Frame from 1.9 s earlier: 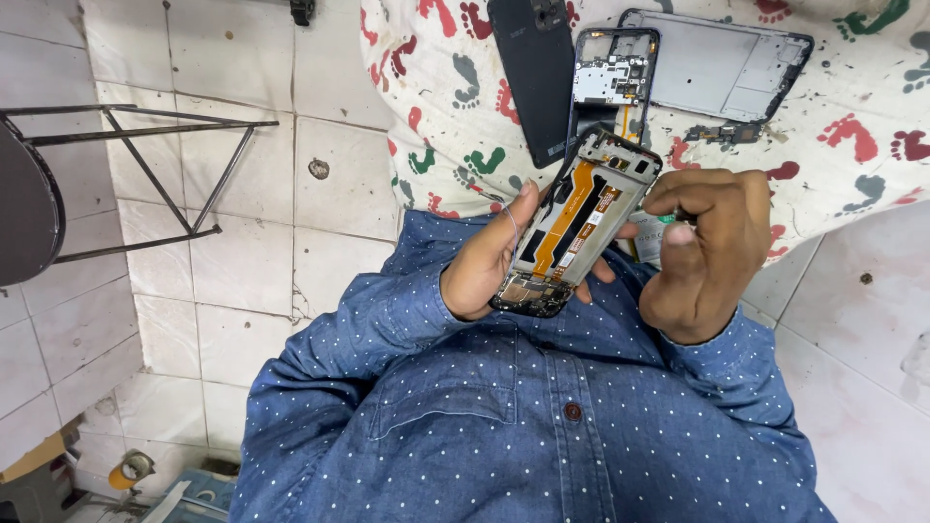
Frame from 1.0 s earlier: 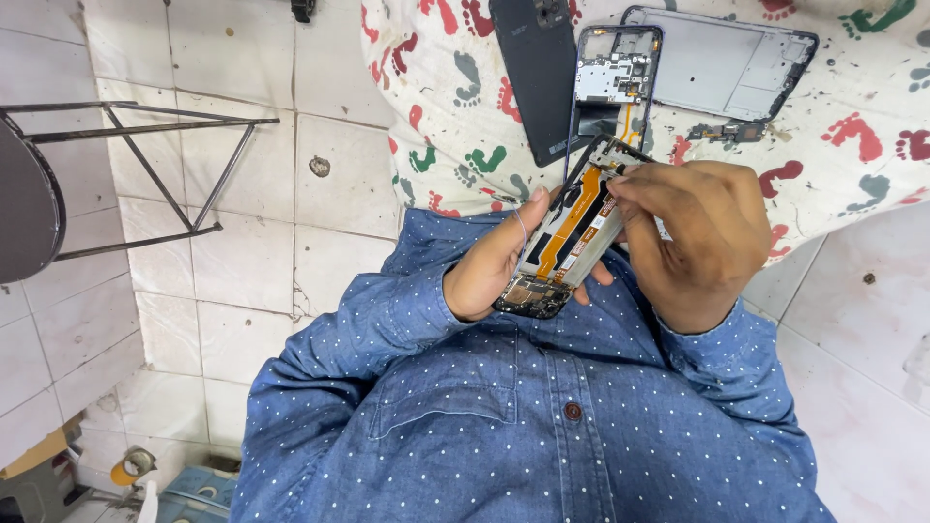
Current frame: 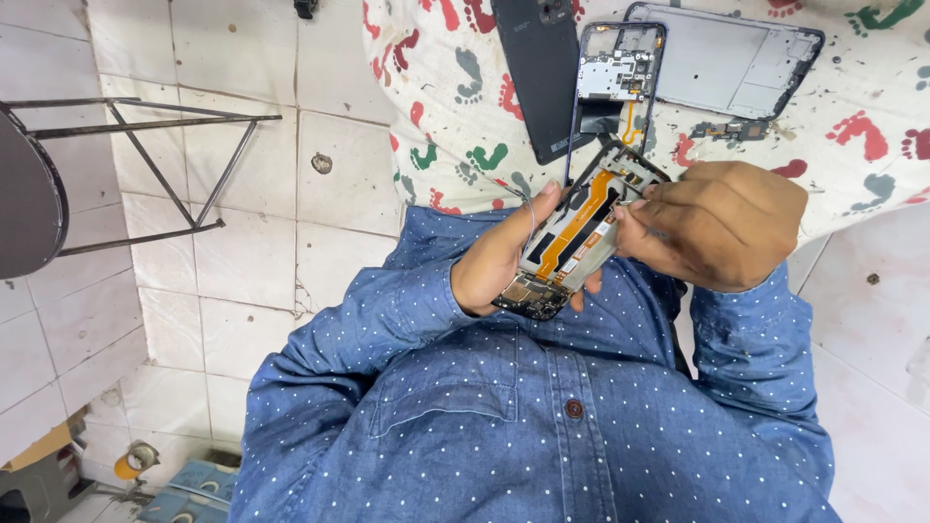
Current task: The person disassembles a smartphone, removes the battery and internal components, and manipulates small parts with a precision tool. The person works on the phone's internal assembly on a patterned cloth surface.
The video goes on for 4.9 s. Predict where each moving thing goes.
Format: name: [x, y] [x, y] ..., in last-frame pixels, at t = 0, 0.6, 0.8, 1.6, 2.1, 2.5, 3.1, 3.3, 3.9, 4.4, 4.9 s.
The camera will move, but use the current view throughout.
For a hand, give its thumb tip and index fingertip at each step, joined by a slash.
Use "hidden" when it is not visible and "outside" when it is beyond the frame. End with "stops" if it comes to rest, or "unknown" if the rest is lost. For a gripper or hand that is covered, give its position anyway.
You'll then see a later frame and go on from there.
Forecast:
opened smartphone chassis: [578, 232] [568, 208] [571, 212] [577, 208] [578, 219] [573, 217] [552, 185] stops
orange flex ribbon cable: [573, 227] [556, 196] [561, 196] [565, 196] [571, 215] [566, 212] [541, 178] stops
thin dark screwdriver: hidden [636, 313] [761, 198] [831, 181] stops
left hand: [544, 183]/[613, 220] [529, 162]/[609, 187] [530, 161]/[609, 181] [532, 159]/[615, 178] [529, 179]/[606, 217] [525, 173]/[601, 212] [498, 151]/[584, 154] [495, 152]/[582, 152] [502, 157]/[574, 158] [507, 156]/[576, 167] [504, 157]/[575, 171]
right hand: [622, 204]/[647, 211] [640, 295]/[666, 298] [754, 208]/[785, 205] [885, 186]/[909, 189] [605, 207]/[628, 165] [601, 175]/[612, 157] [548, 251]/[542, 237] [560, 247]/[562, 236] [558, 263]/[548, 237] [570, 269]/[555, 249] [563, 257]/[558, 251]

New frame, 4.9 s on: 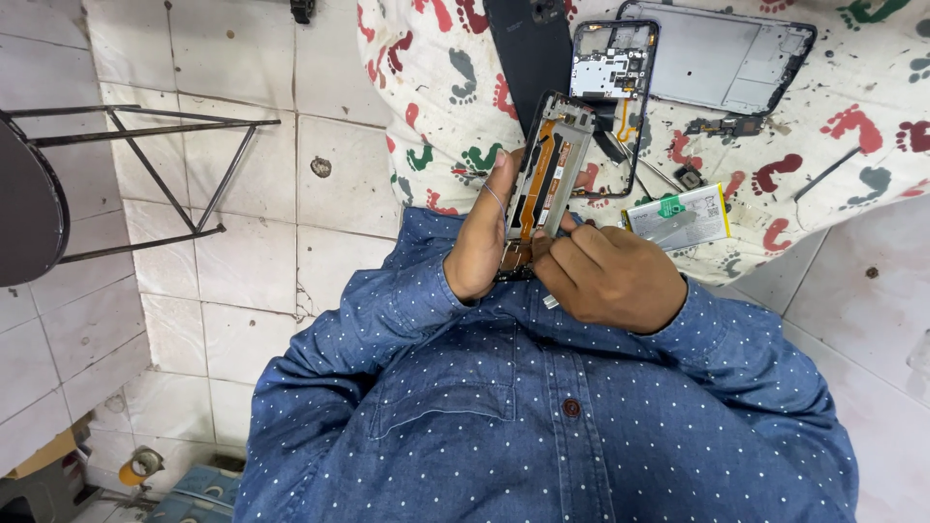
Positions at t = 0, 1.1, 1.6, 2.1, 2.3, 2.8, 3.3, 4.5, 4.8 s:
orange flex ribbon cable: [536, 180] [537, 177] [526, 172] [536, 176] [540, 181] [541, 201] [546, 202] [552, 201] [550, 218]
left hand: [495, 158]/[567, 170] [486, 146]/[575, 147] [470, 146]/[568, 141] [475, 157]/[562, 148] [480, 156]/[547, 149] [488, 169]/[571, 158] [514, 167]/[572, 163] [496, 152]/[546, 137] [507, 160]/[552, 144]
right hand: [556, 256]/[551, 250] [553, 255]/[559, 236] [533, 266]/[534, 239] [535, 250]/[531, 232] [549, 231]/[551, 199] [565, 166]/[574, 141] [573, 168]/[581, 164] [556, 218]/[563, 170] [566, 209]/[549, 187]

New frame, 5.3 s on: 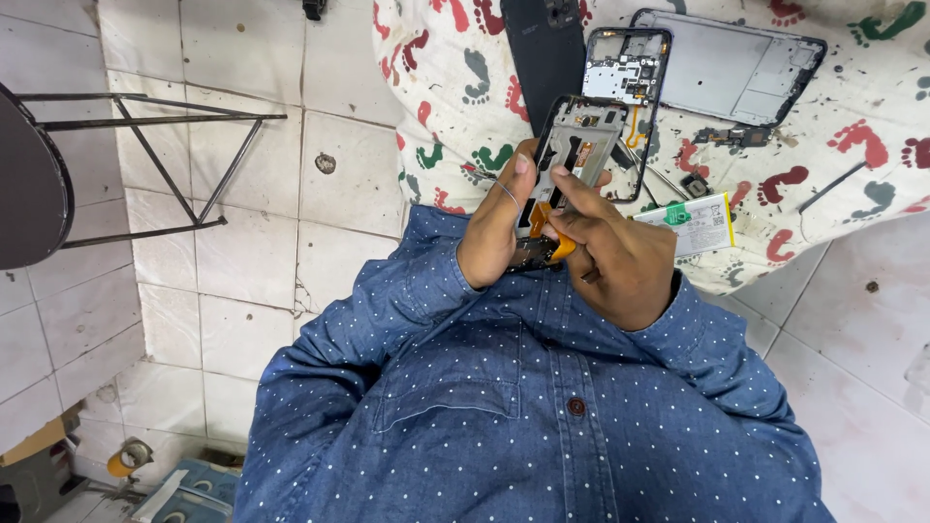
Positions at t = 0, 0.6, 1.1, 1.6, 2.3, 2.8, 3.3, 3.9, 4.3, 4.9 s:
opened smartphone chassis: [567, 182] [567, 184] [568, 183] [569, 184] [566, 183] [562, 185] [559, 180] [553, 176] [554, 176] [584, 210]
orange flex ribbon cable: [561, 244] [571, 259] [579, 265] [592, 265] [579, 276] [596, 266] [600, 264] [715, 103] hidden hidden
left hand: [516, 161]/[560, 142] [515, 161]/[564, 141] [511, 160]/[560, 141] [516, 160]/[564, 142] [512, 168]/[560, 141] [511, 167]/[551, 138] [502, 159]/[563, 139] [497, 151]/[566, 132] [502, 151]/[569, 134] [572, 153]/[626, 184]
right hand: [579, 231]/[569, 216] [558, 245]/[574, 233] [570, 255]/[585, 244] [580, 260]/[593, 244] [586, 271]/[587, 256] [596, 263]/[596, 250] [579, 252]/[589, 243] [731, 127]/[752, 83] [744, 119]/[755, 120] [676, 171]/[694, 121]

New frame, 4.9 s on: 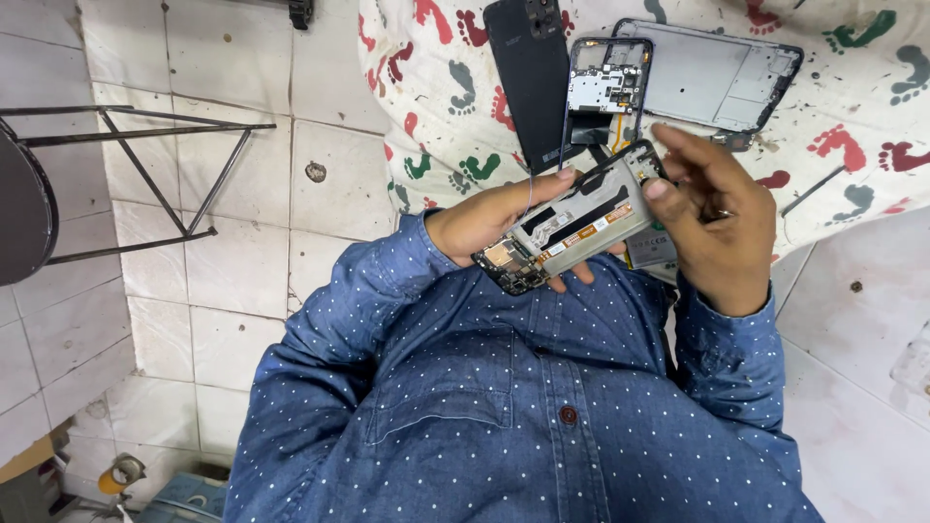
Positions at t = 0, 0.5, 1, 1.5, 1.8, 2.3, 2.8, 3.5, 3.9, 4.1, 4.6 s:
opened smartphone chassis: [570, 221] [552, 255] [547, 268] [538, 249] [536, 238] [526, 176] [548, 228] [546, 220] [542, 216] [538, 222] [541, 229]
left hand: [558, 166]/[610, 196] [561, 224]/[543, 242] [565, 229]/[557, 255] [556, 207]/[565, 236] [532, 122]/[579, 190] [449, 108]/[558, 99] [483, 165]/[583, 177] [548, 186]/[587, 169] [544, 186]/[588, 170] [543, 199]/[583, 173] [550, 224]/[572, 164]
right hand: [658, 184]/[674, 135] [625, 172]/[580, 150] [623, 200]/[624, 196] [642, 247]/[655, 210] [627, 233]/[621, 200] [587, 245]/[602, 204] [577, 216]/[602, 181] [627, 223]/[629, 202] [653, 192]/[607, 185] [628, 216]/[641, 184] [616, 207]/[628, 185]

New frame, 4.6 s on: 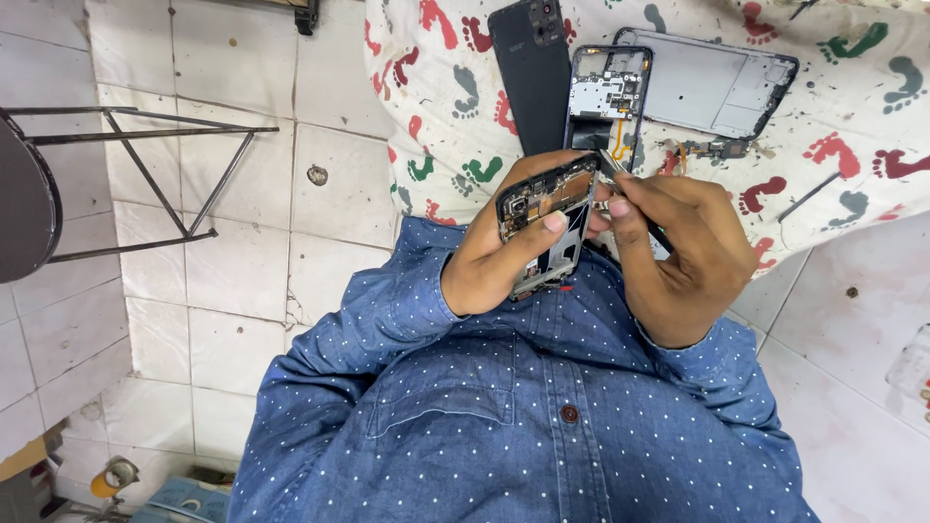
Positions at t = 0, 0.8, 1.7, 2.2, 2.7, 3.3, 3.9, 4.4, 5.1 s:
opened smartphone chassis: [546, 225] [529, 212] [541, 223] [543, 246] [541, 248] [533, 223] [535, 225] [529, 229] [539, 238]
flat metal precision tool: [639, 214] [635, 203] [590, 263] [578, 242] [580, 223] [593, 211] [572, 287] [570, 287] [569, 230]
left hand: [555, 219]/[576, 161] [536, 200]/[552, 125] [556, 247]/[559, 169] [570, 258]/[574, 187] [563, 263]/[581, 179] [537, 243]/[566, 175] [509, 269]/[563, 174] [509, 278]/[559, 179] [539, 288]/[555, 174]
right hand: [620, 202]/[632, 180] [628, 207]/[650, 190] [574, 223]/[587, 202] [578, 239]/[593, 224] [577, 235]/[597, 226] [584, 225]/[599, 202] [556, 250]/[558, 227] [553, 251]/[556, 231] [561, 252]/[571, 235]

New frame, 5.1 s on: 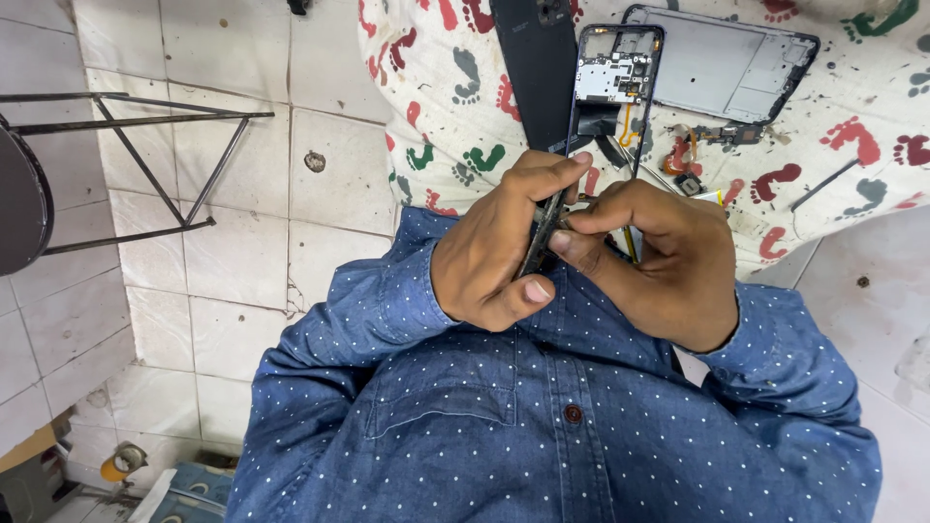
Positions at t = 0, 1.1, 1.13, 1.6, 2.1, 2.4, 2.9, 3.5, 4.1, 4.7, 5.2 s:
opened smartphone chassis: [543, 232] [536, 221] [538, 221] [531, 224] [530, 226] [531, 228] [531, 227] [527, 225] [541, 233] [523, 213] [509, 256]
flat metal precision tool: [575, 222] [598, 279] [599, 279] [600, 280] [598, 278] [597, 277] [596, 273] [594, 271] [572, 220] [593, 206] [534, 261]
left hand: [544, 286]/[561, 164] [518, 270]/[563, 149] [518, 270]/[564, 151] [516, 275]/[559, 156] [515, 277]/[559, 159] [512, 281]/[563, 163] [510, 276]/[564, 165] [511, 271]/[560, 159] [542, 286]/[563, 163] [497, 257]/[559, 151] [501, 313]/[520, 211]
right hand: [566, 244]/[577, 228] [571, 237]/[568, 219] [571, 236]/[568, 217] [567, 234]/[564, 220] [565, 236]/[562, 221] [569, 237]/[566, 221] [568, 238]/[564, 224] [565, 233]/[565, 219] [571, 241]/[578, 227] [599, 215]/[606, 188] [550, 280]/[548, 237]

